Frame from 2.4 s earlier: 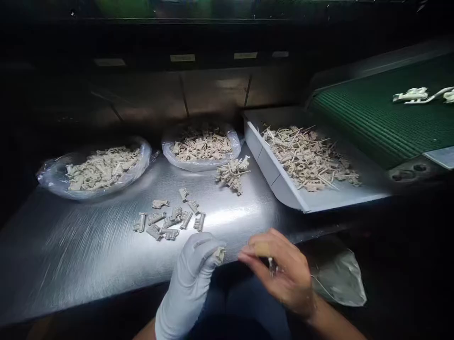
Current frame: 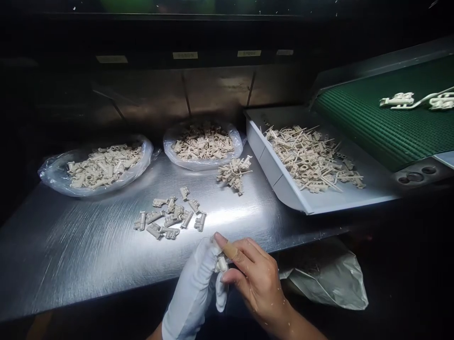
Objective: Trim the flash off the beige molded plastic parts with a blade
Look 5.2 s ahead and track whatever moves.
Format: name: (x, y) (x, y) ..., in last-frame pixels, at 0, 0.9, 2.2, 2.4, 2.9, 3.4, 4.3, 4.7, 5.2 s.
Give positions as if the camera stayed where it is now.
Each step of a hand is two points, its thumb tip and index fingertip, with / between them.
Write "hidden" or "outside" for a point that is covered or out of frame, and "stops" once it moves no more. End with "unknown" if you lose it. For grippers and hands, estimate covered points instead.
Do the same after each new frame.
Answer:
white-handled trimming knife: hidden hidden hidden (245, 258) (258, 258) (258, 256) (253, 256) (252, 251) (251, 247)
beige molded plastic part: hidden (220, 255) (224, 257) (221, 256) (221, 261) (218, 262) (220, 269) (221, 270) (208, 256)
right hand: (222, 274)/(214, 234) (239, 257)/(228, 227) (233, 259)/(222, 236) (234, 256)/(223, 234) (235, 260)/(225, 237) (232, 260)/(223, 232) (238, 262)/(225, 232) (236, 263)/(222, 241) (247, 247)/(229, 227)

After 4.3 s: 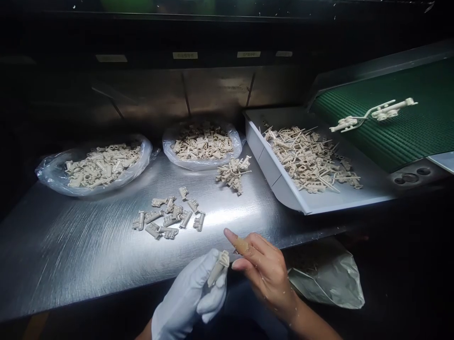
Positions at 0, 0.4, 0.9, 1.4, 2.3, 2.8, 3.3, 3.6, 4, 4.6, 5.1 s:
white-handled trimming knife: (252, 255) (251, 251) (249, 246) (319, 255) (255, 254) (264, 258) (243, 254) (238, 262) (237, 263) (248, 265) (248, 259)
beige molded plastic part: (219, 268) (220, 269) (207, 256) (216, 263) (209, 266) (208, 276) (209, 268) (207, 262) (210, 267) (209, 268) (211, 262)
left hand: (220, 250)/(221, 286) (231, 261)/(224, 289) (220, 251)/(224, 256) (223, 259)/(228, 271) (219, 266)/(218, 273) (222, 282)/(215, 291) (214, 264)/(220, 277) (212, 256)/(217, 279) (217, 262)/(220, 281) (215, 262)/(214, 282) (215, 257)/(212, 279)
right hand: (237, 261)/(224, 232) (235, 262)/(221, 240) (246, 246)/(228, 226) (243, 262)/(244, 270) (237, 253)/(240, 260) (236, 263)/(238, 272) (238, 257)/(229, 256) (234, 265)/(218, 252) (232, 263)/(223, 252) (232, 264)/(240, 267) (231, 258)/(240, 263)

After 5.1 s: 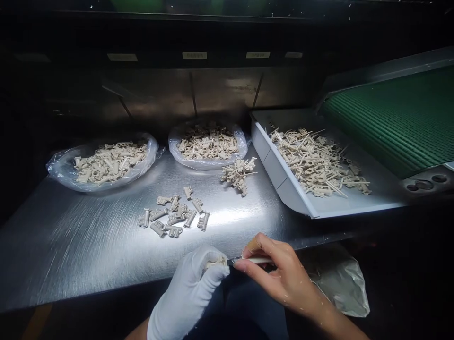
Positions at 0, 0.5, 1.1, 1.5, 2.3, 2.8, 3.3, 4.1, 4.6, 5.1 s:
white-handled trimming knife: (255, 261) (250, 255) (258, 267) (254, 248) (259, 262) (259, 262) (259, 262) (250, 260) (261, 258) (259, 271)
beige molded plastic part: (217, 263) (218, 257) (220, 273) (222, 256) (217, 257) (218, 258) (221, 258) (218, 259) (221, 267) (225, 273)
left hand: (222, 258)/(218, 280) (219, 256)/(227, 268) (221, 251)/(221, 291) (227, 253)/(220, 272) (223, 256)/(226, 265) (224, 258)/(228, 268) (230, 257)/(227, 277) (218, 256)/(230, 266) (219, 262)/(229, 271) (222, 267)/(231, 285)
right hand: (237, 259)/(246, 265) (233, 262)/(243, 254) (231, 263)/(227, 263) (254, 245)/(243, 243) (235, 260)/(226, 238) (235, 265)/(224, 238) (237, 266)/(224, 242) (239, 258)/(225, 246) (243, 258)/(240, 265) (237, 264)/(240, 276)

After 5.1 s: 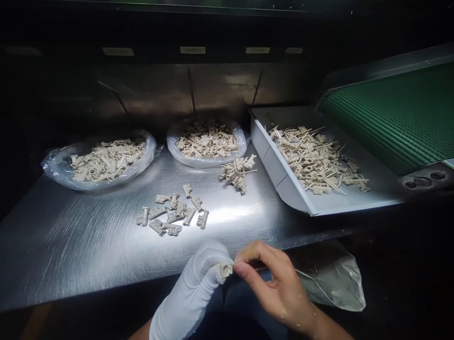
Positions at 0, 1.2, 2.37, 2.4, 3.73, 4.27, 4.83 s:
white-handled trimming knife: (259, 268) (290, 243) (295, 233) (295, 234) (247, 245) (252, 241) (273, 265)
beige molded plastic part: (224, 271) (218, 259) (218, 254) (215, 261) (219, 282) (221, 261) (219, 258)
left hand: (222, 265)/(230, 283) (225, 256)/(221, 269) (219, 244)/(221, 280) (217, 243)/(220, 282) (214, 257)/(227, 274) (221, 256)/(224, 270) (233, 260)/(224, 263)
right hand: (237, 262)/(240, 274) (271, 246)/(243, 251) (275, 240)/(249, 243) (273, 237)/(250, 237) (245, 248)/(234, 232) (249, 244)/(239, 233) (246, 255)/(235, 246)

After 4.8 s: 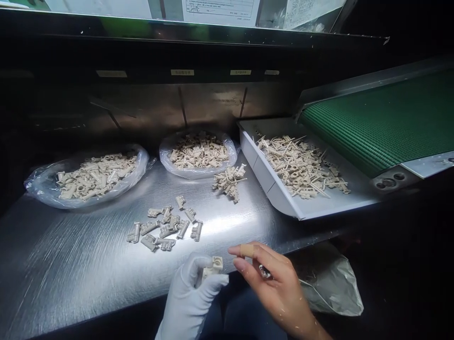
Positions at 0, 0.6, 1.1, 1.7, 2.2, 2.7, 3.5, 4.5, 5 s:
white-handled trimming knife: (263, 271) (244, 168) (260, 207) (251, 266) (269, 263) hidden hidden hidden (265, 270)
beige plastic runner stick: hidden hidden (241, 198) (233, 259) (247, 278) (250, 265) hidden hidden hidden
beige molded plastic part: hidden hidden hidden (244, 291) (192, 254) hidden hidden hidden hidden
beige molded plastic part: hidden hidden (239, 211) (229, 234) (232, 254) (233, 275) (241, 267) (229, 257) (236, 266)
left hand: (226, 269)/(218, 274) (213, 248)/(208, 267) (214, 243)/(212, 253) (242, 267)/(245, 279) (218, 245)/(209, 242) (245, 267)/(246, 293) (247, 251)/(247, 282) (229, 249)/(235, 279) (241, 264)/(241, 297)
right hand: (238, 263)/(228, 255) (230, 163)/(231, 159) (240, 198)/(241, 202) (238, 252)/(243, 273) (248, 255)/(259, 269) (252, 259)/(251, 284) (248, 282)/(237, 244) (247, 273)/(236, 242) (244, 270)/(236, 242)

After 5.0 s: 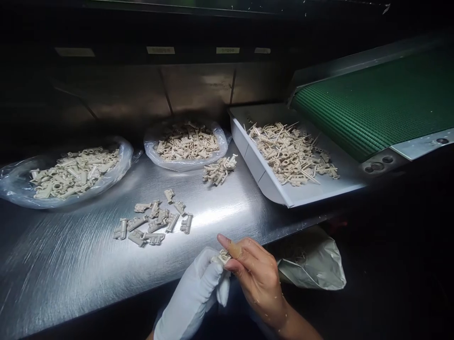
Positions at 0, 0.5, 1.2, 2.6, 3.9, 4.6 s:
white-handled trimming knife: (248, 262) (252, 256) (252, 255) hidden (242, 266) (236, 264)
beige molded plastic part: (221, 258) (216, 258) (214, 263) (213, 273) (208, 270) (205, 270)
left hand: (226, 256)/(226, 288) (220, 257)/(219, 278) (218, 261)/(221, 273) (213, 249)/(209, 296) (210, 269)/(214, 284) (208, 266)/(214, 279)
right hand: (228, 262)/(219, 235) (228, 260)/(219, 238) (227, 262)/(217, 238) (226, 263)/(216, 235) (224, 267)/(233, 267) (225, 271)/(232, 266)

